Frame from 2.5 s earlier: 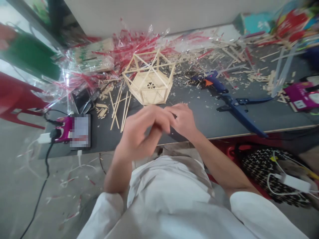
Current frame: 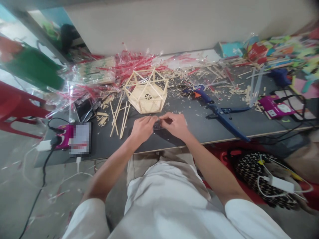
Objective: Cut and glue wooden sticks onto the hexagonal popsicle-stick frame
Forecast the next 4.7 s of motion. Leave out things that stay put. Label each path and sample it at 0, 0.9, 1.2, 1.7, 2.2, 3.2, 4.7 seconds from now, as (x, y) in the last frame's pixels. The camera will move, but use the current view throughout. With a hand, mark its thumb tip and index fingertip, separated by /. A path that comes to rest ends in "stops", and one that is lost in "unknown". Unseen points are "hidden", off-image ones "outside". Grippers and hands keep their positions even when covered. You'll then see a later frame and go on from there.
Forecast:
thin wooden stick: (157, 118) (156, 118) (156, 118) (156, 119) (159, 118) (155, 126) (163, 119)
blue cutting pliers: (225, 118) (225, 118) (225, 118) (225, 118) (225, 118) (229, 119) (183, 126)
left hand: (152, 121)/(156, 119) (151, 121)/(156, 119) (150, 121)/(156, 119) (150, 121)/(156, 120) (149, 120)/(155, 119) (148, 128)/(153, 127) (157, 125)/(161, 122)
right hand: (162, 121)/(158, 121) (161, 122)/(158, 121) (162, 122)/(158, 121) (162, 122)/(158, 122) (169, 118)/(165, 115) (230, 127)/(236, 112) (189, 131)/(185, 136)

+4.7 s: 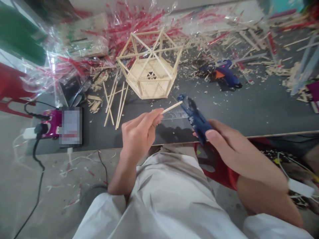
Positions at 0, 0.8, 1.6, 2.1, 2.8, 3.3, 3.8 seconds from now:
thin wooden stick: (168, 109) (171, 115) (170, 118) (145, 102) (161, 104) (160, 102) (174, 93)
blue cutting pliers: (196, 119) (177, 125) (177, 129) (225, 111) (235, 103) (237, 110) (237, 110)
left hand: (159, 117)/(165, 113) (162, 121)/(168, 119) (159, 124)/(164, 125) (138, 111)/(144, 112) (158, 104)/(157, 106) (158, 110)/(156, 104) (153, 115)/(154, 112)
right hand: (205, 128)/(196, 132) (180, 141)/(174, 128) (177, 146)/(177, 125) (219, 122)/(223, 102) (206, 107)/(202, 100) (171, 99)/(169, 101) (181, 92)/(181, 92)

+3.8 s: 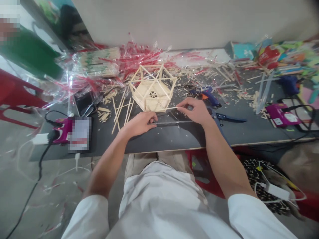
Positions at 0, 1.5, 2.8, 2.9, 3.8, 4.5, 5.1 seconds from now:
metal ruler: (171, 123) (174, 120) (171, 117) (170, 117) (169, 118) (181, 115) (176, 113)
thin wooden stick: (172, 108) (171, 103) (164, 109) stops
left hand: (155, 125)/(156, 122) (161, 107)/(161, 111) (158, 105)/(158, 112) (158, 105)/(157, 112) (160, 105)/(157, 113) (159, 103)/(156, 110) (158, 103)/(155, 109)
right hand: (178, 108)/(178, 108) (179, 105)/(178, 104) (172, 114)/(171, 114) (172, 113)/(171, 113) (171, 113)/(170, 112) (175, 111)/(172, 112) (172, 111)/(169, 112)

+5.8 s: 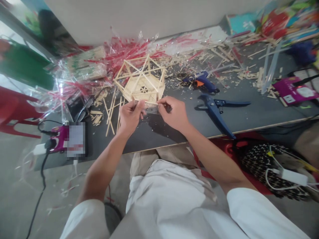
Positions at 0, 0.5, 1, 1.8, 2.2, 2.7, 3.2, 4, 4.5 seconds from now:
metal ruler: (153, 109) (153, 110) (153, 110) (152, 111) (151, 110) (152, 111) (152, 111) (156, 120) (156, 120)
left hand: (144, 100)/(146, 107) (144, 101)/(146, 108) (145, 101)/(146, 107) (144, 100)/(143, 110) (143, 100)/(142, 110) (143, 100)/(144, 109) (143, 101)/(144, 110) (138, 115)/(131, 104) (147, 114)/(150, 114)
right hand: (160, 106)/(158, 107) (159, 106)/(158, 107) (159, 107)/(157, 107) (158, 106)/(156, 107) (158, 106)/(156, 108) (159, 106)/(156, 108) (158, 106)/(156, 108) (159, 108)/(156, 109) (157, 112)/(153, 113)

